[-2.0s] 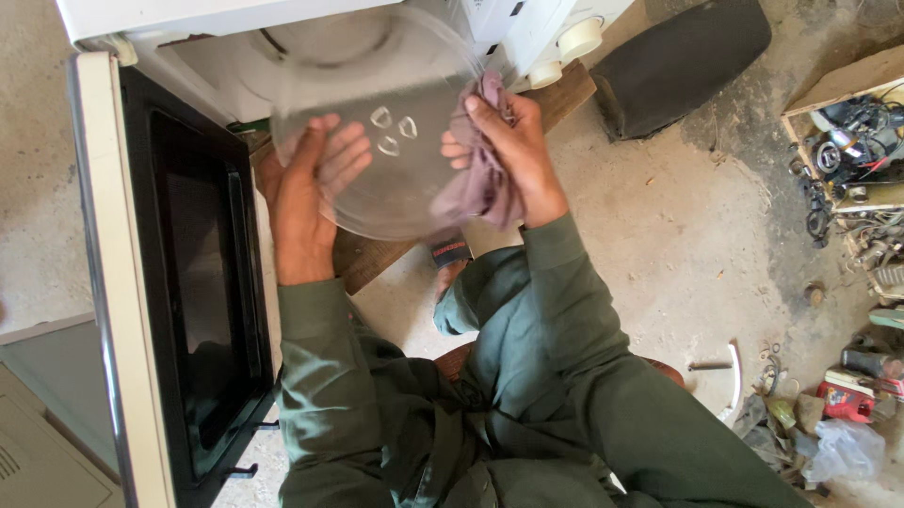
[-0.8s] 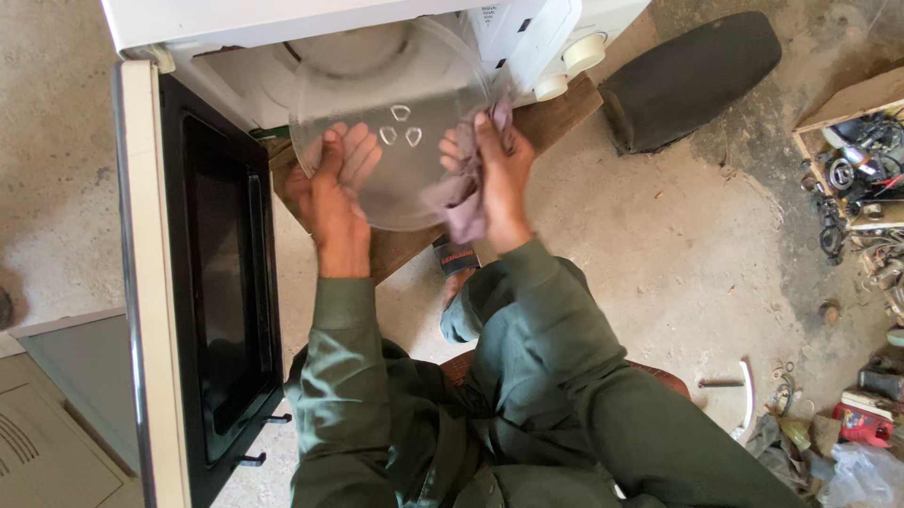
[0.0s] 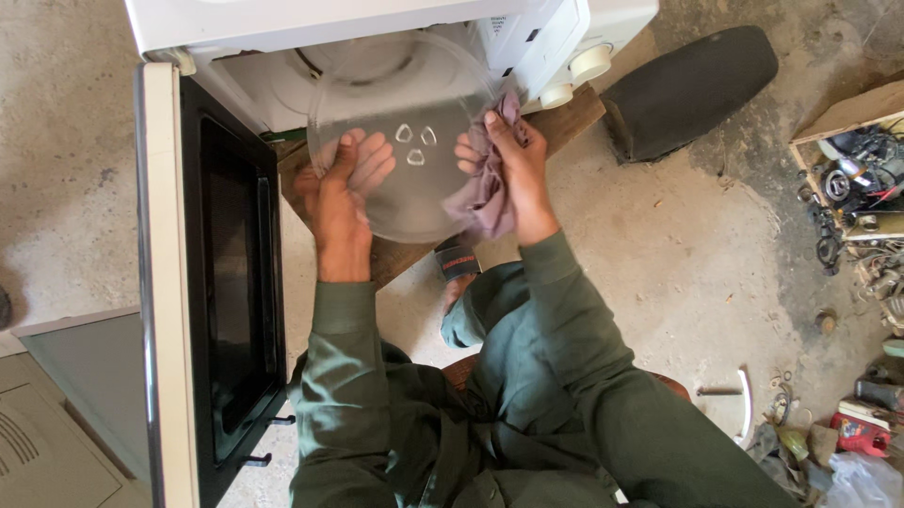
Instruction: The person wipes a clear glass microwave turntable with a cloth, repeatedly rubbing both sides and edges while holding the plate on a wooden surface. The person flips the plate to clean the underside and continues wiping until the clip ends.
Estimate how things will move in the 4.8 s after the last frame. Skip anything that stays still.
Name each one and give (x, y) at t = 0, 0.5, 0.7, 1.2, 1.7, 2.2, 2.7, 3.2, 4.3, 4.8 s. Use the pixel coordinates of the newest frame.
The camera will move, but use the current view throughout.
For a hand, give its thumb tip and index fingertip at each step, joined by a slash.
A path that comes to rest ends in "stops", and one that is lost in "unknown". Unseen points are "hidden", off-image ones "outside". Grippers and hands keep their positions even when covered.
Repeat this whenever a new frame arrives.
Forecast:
clear glass turntable plate: (410, 137) (399, 119) (412, 153) (428, 177) (379, 192) (415, 201) (396, 208) (418, 187) (381, 183) (372, 183)
mauve cloth: (487, 176) (480, 175) (503, 180) (502, 198) (422, 186) (359, 187) (340, 173) (341, 141) (439, 141) (418, 155)
left hand: (347, 137)/(360, 134) (345, 137)/(361, 128) (330, 127)/(350, 136) (345, 126)/(370, 171) (411, 195)/(414, 131) (404, 193)/(453, 173) (462, 191)/(491, 195) (472, 201)/(491, 204) (463, 211)/(463, 212) (463, 196)/(468, 201)
right hand: (493, 116)/(482, 119) (484, 118)/(473, 119) (485, 125)/(475, 129) (531, 151)/(489, 127) (416, 204)/(439, 134) (351, 203)/(346, 160) (346, 220)/(307, 148) (336, 187)/(308, 118) (404, 82)/(398, 52) (399, 204)/(440, 128)

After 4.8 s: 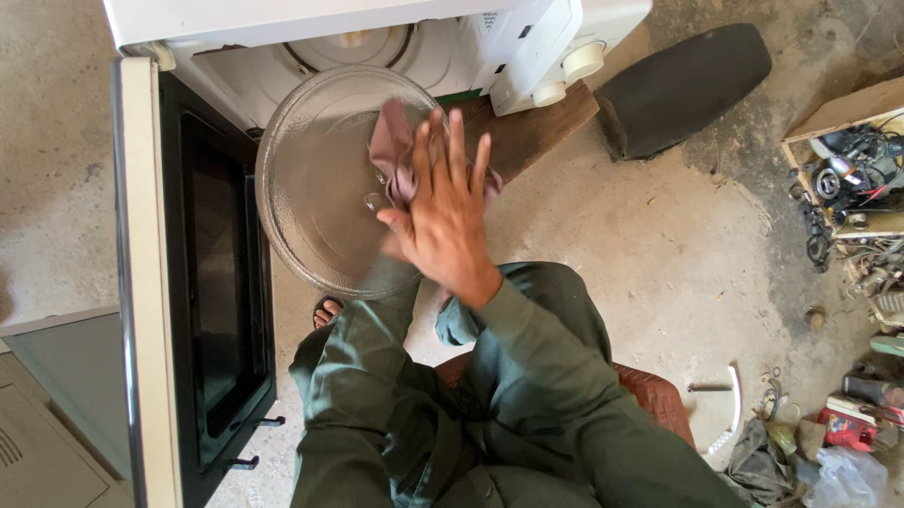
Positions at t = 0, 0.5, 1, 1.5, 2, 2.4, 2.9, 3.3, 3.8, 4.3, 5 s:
clear glass turntable plate: (360, 182) (339, 166) (395, 165) (379, 171) (403, 180) (396, 169) (365, 180) (361, 174) (358, 170) (385, 178) (378, 178)
mauve cloth: (405, 155) (427, 187) (363, 212) (370, 259) (352, 128) (335, 162) (456, 124) (436, 178) (371, 260) (414, 169) (383, 187)
left hand: (453, 194)/(458, 199) (441, 174)/(450, 185) (455, 179)/(464, 196) (453, 169)/(465, 191) (462, 169)/(481, 195) (473, 174)/(468, 201) (472, 192)/(458, 208) (461, 190)/(451, 208) (453, 170)/(447, 195) (448, 157)/(447, 185) (456, 181)/(453, 203)
right hand: (386, 204)/(427, 127) (423, 231)/(423, 206) (333, 276)/(322, 267) (351, 319)/(339, 311) (312, 222)/(313, 217) (326, 242)/(335, 245) (432, 127)/(428, 117) (415, 233)/(406, 236) (338, 325)/(336, 316) (393, 188)/(392, 189) (349, 241)/(346, 237)

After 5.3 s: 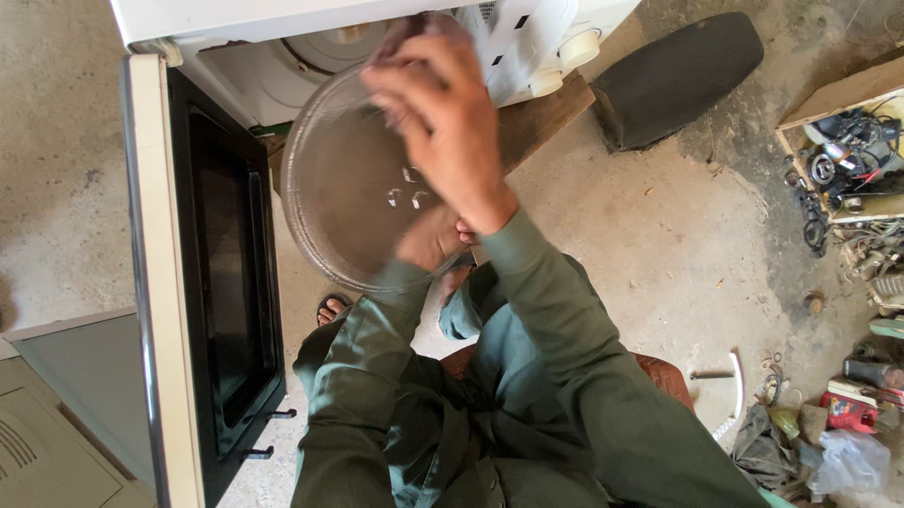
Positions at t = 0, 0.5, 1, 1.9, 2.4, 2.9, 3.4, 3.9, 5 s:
clear glass turntable plate: (386, 175) (367, 181) (405, 186) (353, 175) (461, 178) (419, 151) (403, 140) (407, 144) (394, 139)
mauve cloth: (421, 42) (483, 139) (316, 73) (428, 202) (510, 196) (495, 159) (495, 124) (366, 143) (395, 54)
left hand: (478, 186)/(476, 203) (469, 160)/(461, 200) (498, 183)/(491, 205) (444, 170)/(456, 180) (381, 112)/(392, 159) (322, 109)/(397, 95) (330, 119)/(411, 71) (348, 162)/(390, 80) (321, 128)/(389, 88)
right hand: (386, 107)/(378, 85) (461, 130)/(468, 110) (314, 164)/(317, 171) (440, 258)/(441, 244) (507, 233)/(517, 178) (518, 152)/(508, 132) (475, 152)/(506, 102) (357, 188)/(327, 165) (372, 91)/(358, 54)

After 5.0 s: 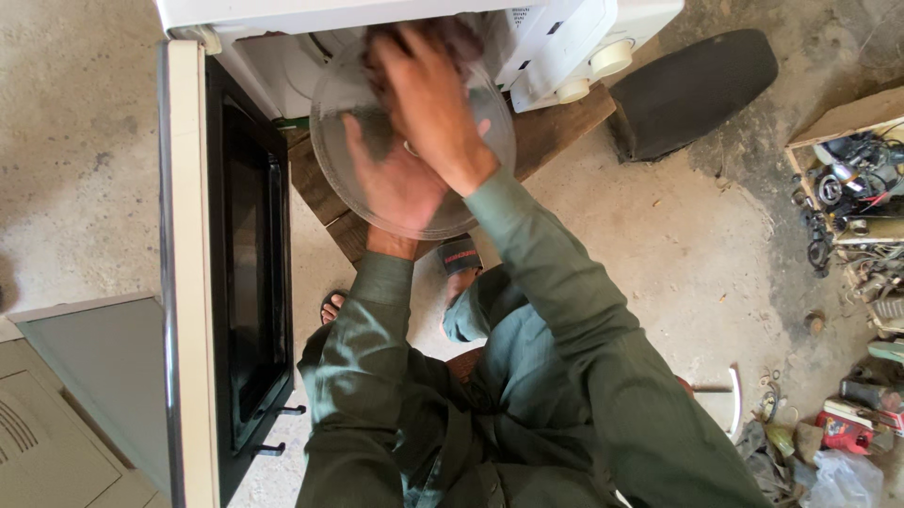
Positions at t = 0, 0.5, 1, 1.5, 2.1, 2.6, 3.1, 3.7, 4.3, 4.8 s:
clear glass turntable plate: (412, 138) (393, 126) (400, 131) (394, 127) (397, 128) (403, 129) (393, 126) (406, 128) (399, 126) (414, 131)
mauve cloth: (421, 54) (423, 163) (457, 60) (402, 134) (472, 118) (332, 97) (474, 113) (391, 54) (410, 151) (374, 65)
left hand: (341, 124)/(411, 87) (323, 128)/(382, 74) (324, 125)/(385, 72) (333, 131)/(384, 74) (319, 120)/(377, 61) (325, 131)/(385, 76) (314, 121)/(371, 60) (324, 127)/(395, 75) (325, 129)/(375, 75) (327, 127)/(409, 73)
right hand: (395, 90)/(384, 51) (406, 213)/(382, 182) (431, 83)/(420, 42) (370, 208)/(336, 172) (444, 142)/(445, 111) (307, 161)/(295, 150) (452, 149)/(453, 107) (376, 57)/(358, 21) (374, 219)/(353, 178) (352, 70)/(330, 25)

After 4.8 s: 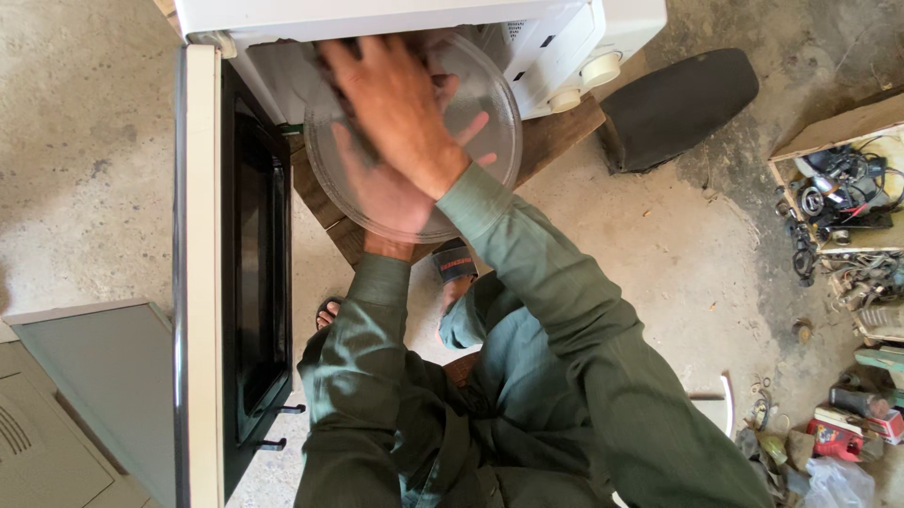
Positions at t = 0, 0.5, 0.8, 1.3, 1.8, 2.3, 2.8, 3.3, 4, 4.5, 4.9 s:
clear glass turntable plate: (412, 137) (393, 131) (400, 129) (401, 134) (414, 138) (392, 131) (389, 129) (405, 139) (401, 135) (378, 129) (382, 129)
mauve cloth: (374, 73) (460, 105) (396, 204) (402, 116) (322, 128) (402, 212) (444, 179) (363, 82) (324, 123) (451, 128) (458, 194)
left hand: (328, 131)/(408, 81) (313, 130)/(361, 69) (323, 134)/(382, 80) (325, 125)/(389, 79) (333, 135)/(399, 82) (307, 125)/(363, 59) (316, 126)/(365, 65) (328, 133)/(392, 86) (334, 141)/(388, 85) (309, 130)/(351, 72) (305, 133)/(351, 72)
right hand: (353, 78)/(333, 34) (436, 127)/(440, 99) (399, 174)/(384, 169) (380, 167)/(399, 111) (304, 154)/(322, 119) (388, 216)/(385, 190) (442, 192)/(434, 182) (380, 105)/(363, 69) (363, 143)/(330, 109) (453, 160)/(438, 115) (466, 197)/(464, 168)

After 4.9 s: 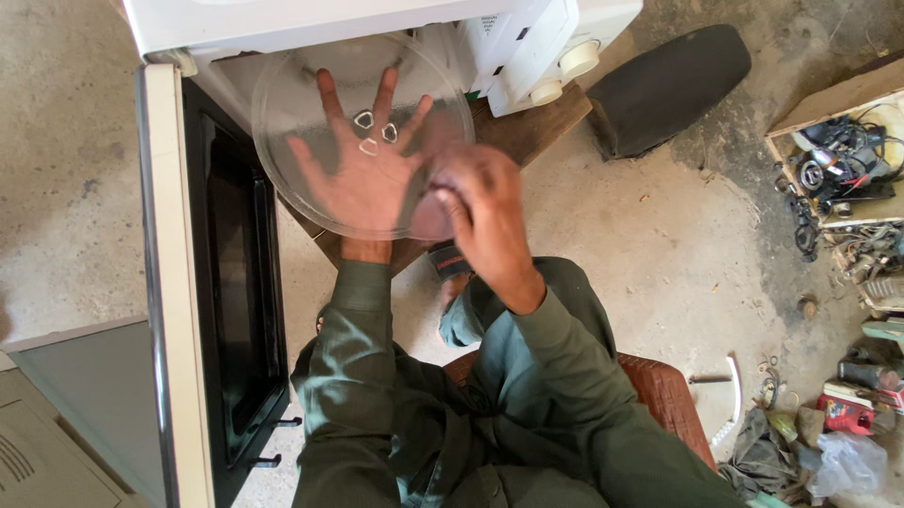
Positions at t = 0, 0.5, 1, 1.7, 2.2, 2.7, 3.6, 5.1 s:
clear glass turntable plate: (363, 133) (391, 135) (403, 138) (397, 133) (408, 141) (410, 136) (401, 129) (391, 116)
mauve cloth: (444, 195) (483, 130) (479, 140) (474, 149) (487, 131) (490, 137) (480, 134) (455, 159)
left hand: (285, 141)/(328, 77) (309, 125)/(386, 78) (329, 128)/(349, 119) (331, 128)/(345, 120) (338, 128)/(354, 126) (343, 128)/(363, 125) (338, 126)/(351, 117) (330, 127)/(340, 112)
right hand: (451, 197)/(448, 168) (487, 113)/(479, 105) (486, 122)/(479, 109) (485, 132)/(482, 119) (490, 115)/(486, 102) (490, 126)/(483, 110) (486, 123)/(484, 109) (465, 140)/(471, 123)

